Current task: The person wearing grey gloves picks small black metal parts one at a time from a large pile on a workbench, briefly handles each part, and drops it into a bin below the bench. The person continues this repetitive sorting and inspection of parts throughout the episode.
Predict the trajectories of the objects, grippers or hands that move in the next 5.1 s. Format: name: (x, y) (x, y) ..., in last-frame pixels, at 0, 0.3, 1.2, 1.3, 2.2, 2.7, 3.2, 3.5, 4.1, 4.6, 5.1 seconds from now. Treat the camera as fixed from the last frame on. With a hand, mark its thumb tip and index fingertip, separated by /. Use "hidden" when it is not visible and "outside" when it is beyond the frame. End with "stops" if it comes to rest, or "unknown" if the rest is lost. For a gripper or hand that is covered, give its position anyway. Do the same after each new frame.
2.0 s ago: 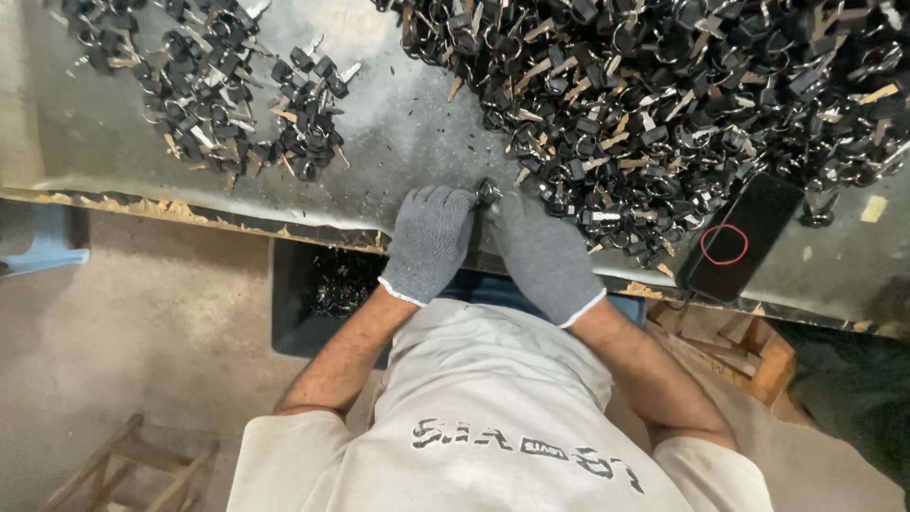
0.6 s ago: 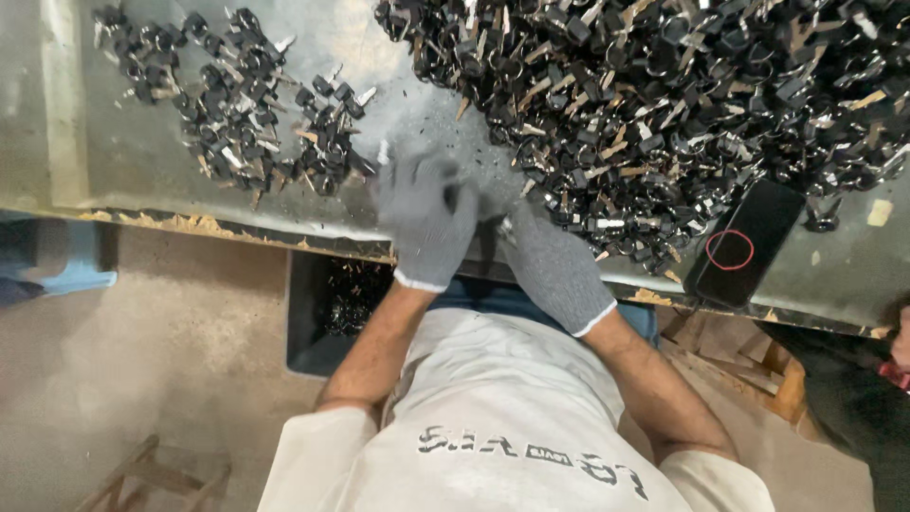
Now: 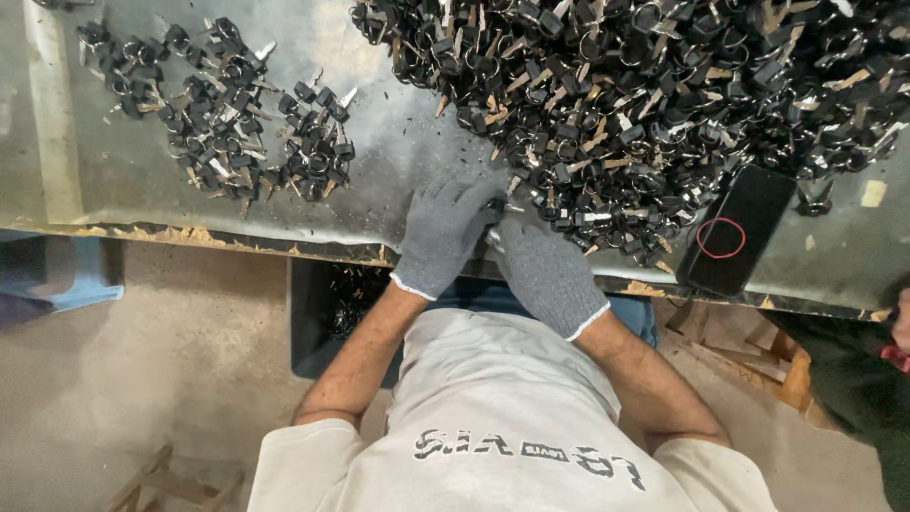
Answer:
small metal trimming tool: (495, 239) (500, 252) (490, 218) (486, 222) (498, 213) (498, 205) (485, 229) (486, 257) (505, 218) (502, 212) (499, 206)
black-headed keys on ring: (500, 199) (487, 200) (484, 199) (484, 200) (480, 195) (484, 195) (492, 200) hidden hidden hidden hidden
black-headed keys on ring: hidden hidden hidden hidden hidden hidden hidden hidden (489, 206) (472, 192) (475, 191)
left hand: (483, 213)/(489, 181) (473, 210)/(460, 187) (466, 226)/(465, 213) (467, 227)/(467, 215) (470, 225)/(462, 191) (468, 229)/(466, 200) (478, 243)/(466, 245) (469, 216)/(498, 189) (467, 217)/(471, 197) (462, 221)/(459, 207) (467, 220)/(464, 207)
right hand: (500, 258)/(514, 228) (502, 270)/(517, 241) (487, 241)/(499, 192) (498, 231)/(511, 207) (497, 236)/(511, 218) (488, 237)/(503, 196) (490, 248)/(504, 229) (489, 266)/(495, 229) (506, 246)/(524, 221) (484, 224)/(497, 192) (494, 234)/(497, 190)

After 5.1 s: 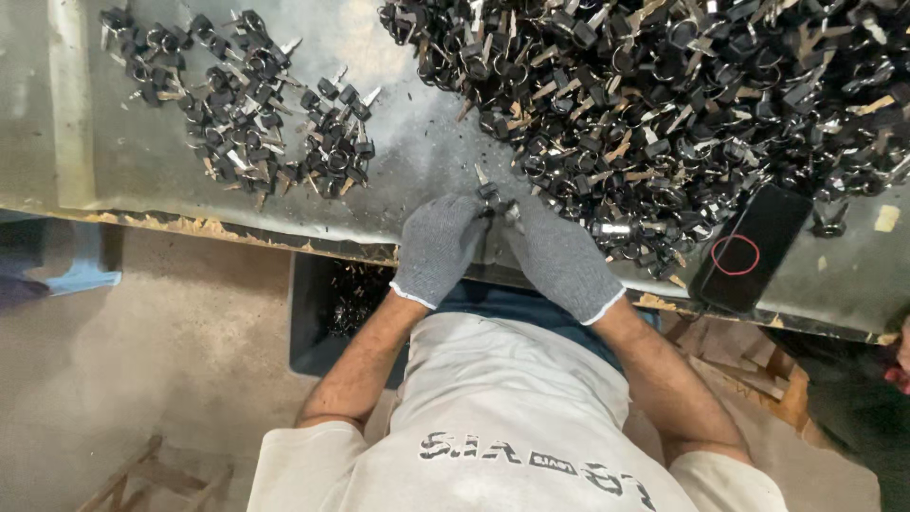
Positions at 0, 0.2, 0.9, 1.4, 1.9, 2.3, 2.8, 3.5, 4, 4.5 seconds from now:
small metal trimming tool: (512, 212) (509, 215) (500, 224) (494, 231) (499, 231) (498, 232) (495, 234) hidden hidden hidden
black-headed keys on ring: (489, 196) (489, 201) (493, 204) (491, 205) (493, 209) (493, 217) (369, 162) stops
black-headed keys on ring: hidden hidden hidden hidden hidden hidden hidden (514, 235) (490, 197) (494, 197)
left hand: (479, 224)/(477, 211) (475, 225)/(477, 212) (469, 232)/(480, 208) (473, 237)/(482, 204) (478, 233)/(474, 218) (488, 246)/(476, 246) (490, 150)/(483, 130) (501, 233)/(501, 214) (478, 228)/(480, 213) (479, 231)/(484, 213)
right hand: (505, 240)/(510, 196) (509, 230)/(516, 212) (496, 239)/(503, 231) (501, 246)/(507, 217) (506, 247)/(523, 228) (505, 244)/(514, 234) (492, 251)/(509, 229) (504, 264)/(512, 241) (507, 234)/(516, 217) (509, 227)/(522, 226)

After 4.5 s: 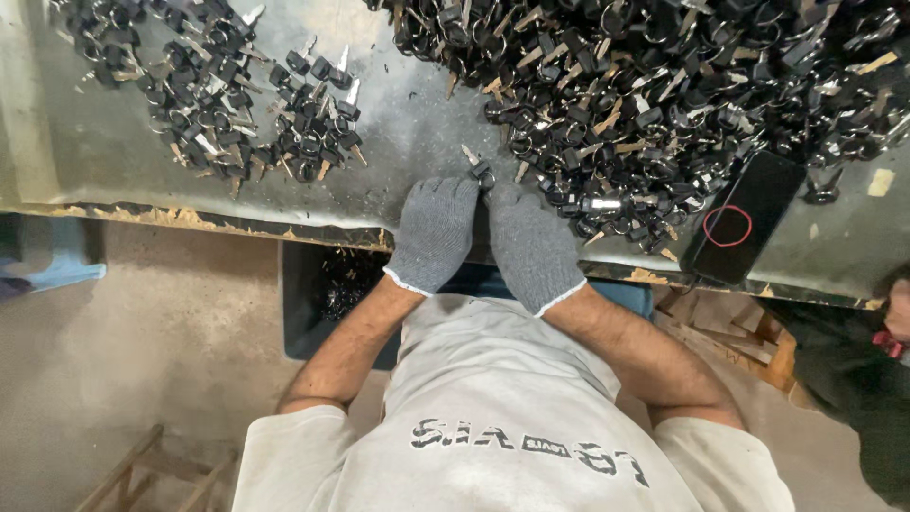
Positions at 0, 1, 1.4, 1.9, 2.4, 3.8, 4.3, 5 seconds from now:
small metal trimming tool: hidden hidden hidden (494, 205) (514, 206) (496, 223) (493, 202) hidden
black-headed keys on ring: (482, 174) (494, 174) (486, 175) (494, 177) (511, 183) hidden hidden hidden
left hand: (468, 209)/(472, 190) (474, 216)/(483, 188) (470, 209)/(468, 192) (471, 225)/(460, 223) (479, 193)/(488, 174) (511, 173)/(511, 145) (471, 212)/(473, 190) (468, 211)/(471, 195)
right hand: (498, 204)/(512, 203) (500, 212)/(506, 198) (502, 215)/(514, 175) (487, 228)/(502, 208) (505, 231)/(522, 217) (499, 242)/(511, 224) (487, 229)/(503, 210) (508, 206)/(517, 198)

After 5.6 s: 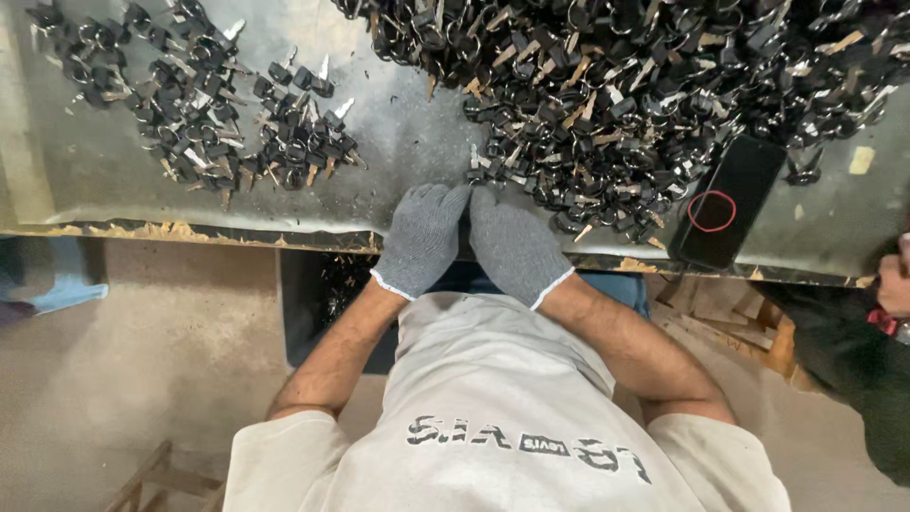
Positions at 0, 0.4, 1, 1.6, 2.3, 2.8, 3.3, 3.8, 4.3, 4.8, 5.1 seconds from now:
small metal trimming tool: hidden (484, 190) (490, 202) (497, 216) hidden hidden (474, 235) (482, 198) (479, 201) stops
black-headed keys on ring: (475, 175) (474, 199) (482, 181) (478, 196) (472, 192) (473, 195) (358, 124) stops
left hand: (454, 214)/(465, 185) (460, 210)/(453, 199) (455, 224)/(471, 192) (467, 227)/(468, 201) (456, 211)/(460, 195) (457, 210)/(459, 198) (491, 184)/(502, 158) (461, 206)/(458, 187) (458, 206)/(462, 190) (455, 208)/(458, 177) (457, 210)/(463, 178)
right hand: (482, 219)/(490, 205) (500, 213)/(506, 192) (482, 224)/(488, 209) (488, 231)/(500, 204) (482, 217)/(493, 207) (491, 213)/(500, 202) (484, 249)/(493, 228) (481, 224)/(488, 186) (484, 217)/(497, 184) (490, 221)/(497, 193) (470, 223)/(483, 202)

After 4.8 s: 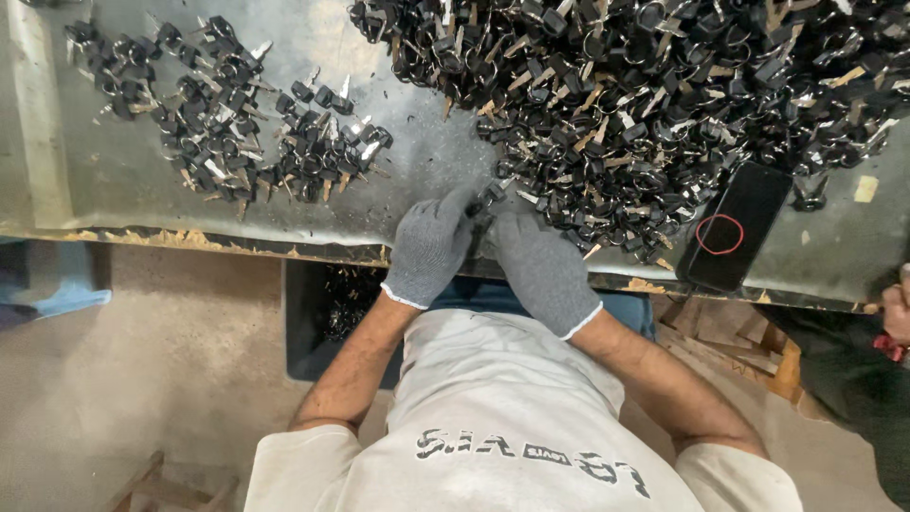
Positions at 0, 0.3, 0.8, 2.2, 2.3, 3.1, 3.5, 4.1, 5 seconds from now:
small metal trimming tool: (486, 222) (485, 224) hidden (494, 251) (504, 246) (494, 229) (489, 221) (499, 232) (493, 235)
black-headed keys on ring: (488, 198) (492, 194) (486, 218) hidden hidden hidden hidden hidden hidden
black-headed keys on ring: hidden hidden hidden (481, 167) (486, 182) (480, 209) (476, 209) (422, 173) hidden
small heap of black-headed keys: (225, 111) (225, 111) (225, 111) (225, 111) (225, 111) (225, 111) (225, 111) (225, 111) (184, 113)
left hand: (464, 225)/(469, 195) (466, 227)/(474, 196) (471, 235)/(465, 227) (494, 204)/(487, 171) (478, 211)/(477, 177) (464, 230)/(467, 216) (462, 223)/(454, 199) (461, 218)/(448, 203) (313, 94)/(293, 71)
right hand: (498, 239)/(506, 212) (479, 241)/(492, 221) (500, 244)/(511, 235) (502, 270)/(513, 240) (500, 261)/(513, 221) (502, 231)/(509, 215) (498, 245)/(509, 213) (493, 250)/(507, 222) (489, 250)/(508, 239)

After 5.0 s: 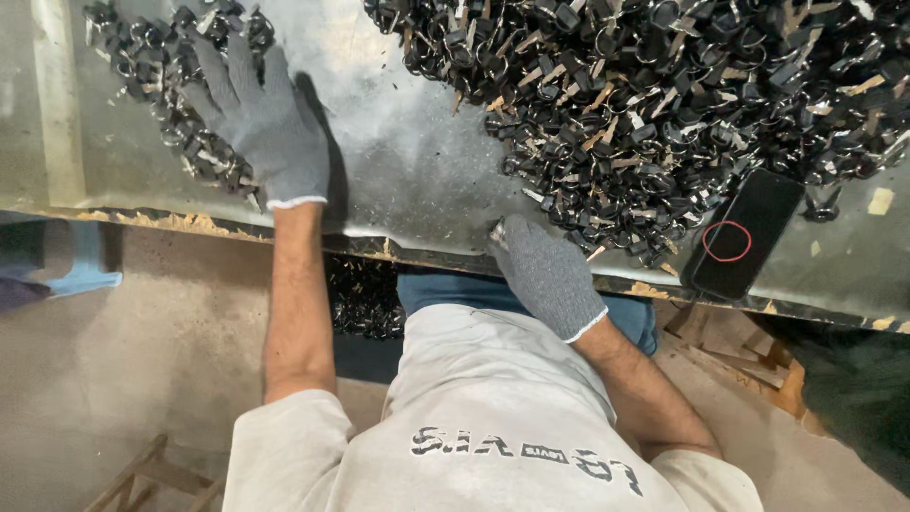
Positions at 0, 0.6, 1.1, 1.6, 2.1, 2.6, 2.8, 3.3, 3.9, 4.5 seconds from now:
small metal trimming tool: (498, 233) (529, 261) (521, 223) (497, 214) (504, 211) (499, 208) (496, 203) (510, 198) (494, 224) (506, 216)
black-headed keys on ring: hidden (509, 242) (503, 214) (498, 199) (495, 194) (496, 191) (496, 186) (492, 187) (498, 201) hidden
left hand: (325, 84)/(306, 60) (505, 247)/(504, 221) (486, 231)/(492, 212) (479, 219)/(479, 205) (478, 212)/(476, 203) (476, 216)/(480, 201) (480, 217)/(481, 197) (480, 220)/(479, 186) (480, 231)/(474, 230) (484, 208)/(479, 185)
right hand: (493, 248)/(513, 238) (516, 263)/(526, 228) (515, 232)/(522, 197) (498, 234)/(511, 219) (506, 231)/(516, 187) (496, 224)/(516, 184) (503, 220)/(517, 177) (495, 220)/(513, 193) (491, 240)/(507, 213) (500, 241)/(517, 223)

